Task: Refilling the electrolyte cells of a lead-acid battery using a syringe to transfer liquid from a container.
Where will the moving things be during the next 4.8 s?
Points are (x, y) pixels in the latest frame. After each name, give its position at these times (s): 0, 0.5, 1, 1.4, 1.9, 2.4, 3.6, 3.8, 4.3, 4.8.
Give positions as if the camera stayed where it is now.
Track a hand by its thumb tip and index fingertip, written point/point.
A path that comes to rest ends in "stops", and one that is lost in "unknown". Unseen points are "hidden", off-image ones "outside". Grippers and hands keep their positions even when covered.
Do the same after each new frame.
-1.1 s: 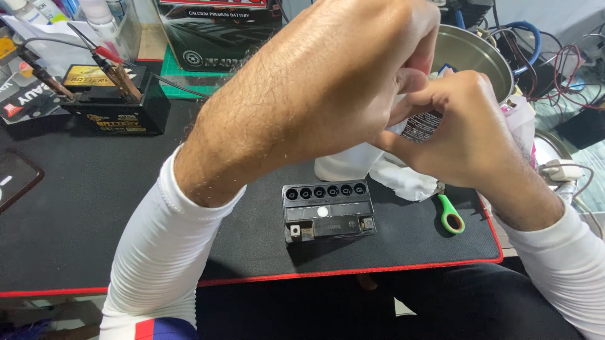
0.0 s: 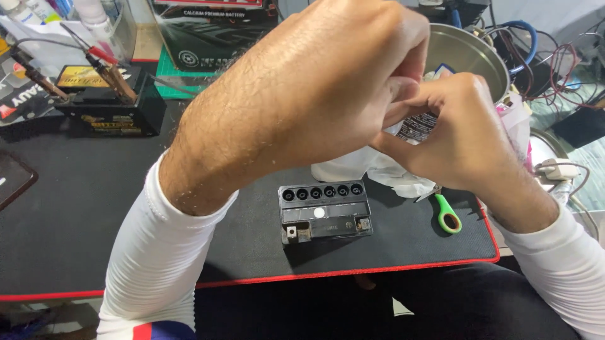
clear plastic syringe: hidden hidden hidden hidden hidden (407, 77) (424, 110) (386, 126) (367, 140) (354, 146)
left hand: (396, 92)/(382, 93) (398, 89)/(387, 83) (398, 90)/(392, 84) (405, 89)/(394, 86) (409, 78)/(381, 79) (268, 176)/(283, 138) (287, 255)/(285, 196) stops
right hand: (374, 130)/(379, 130) (374, 132)/(379, 132) (376, 132)/(379, 128) (381, 131)/(384, 128) (378, 131)/(378, 125) (416, 69)/(421, 71) (425, 85)/(426, 83) (376, 131)/(383, 123) (358, 146)/(365, 149) (349, 147)/(403, 67)

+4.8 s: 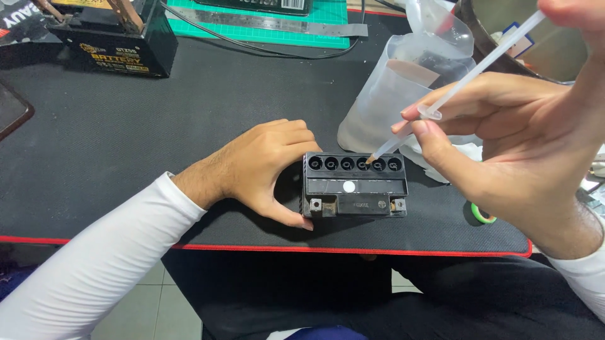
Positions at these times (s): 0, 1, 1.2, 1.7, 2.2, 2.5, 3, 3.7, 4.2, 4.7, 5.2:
clear plastic syringe: (425, 114) (422, 114) (422, 115) (421, 118) (416, 125) (414, 128) (411, 131) (482, 89) (458, 74) hidden hidden
left hand: (312, 229)/(313, 166) (312, 228)/(314, 166) (312, 228)/(313, 166) (312, 229)/(314, 165) (312, 229)/(315, 165) (312, 230)/(314, 166) (312, 230)/(315, 166) (301, 229)/(319, 156) (437, 77)/(420, 50) (470, 72)/(448, 73) (426, 79)/(425, 80)
right hand: (411, 115)/(543, 1) (415, 113)/(494, 43) (416, 114)/(488, 51) (416, 118)/(478, 75) (412, 122)/(462, 94) (414, 120)/(452, 105) (416, 123)/(444, 114) (512, 81)/(544, 38) (461, 63)/(521, 39) (420, 88)/(474, 59) (409, 93)/(419, 70)

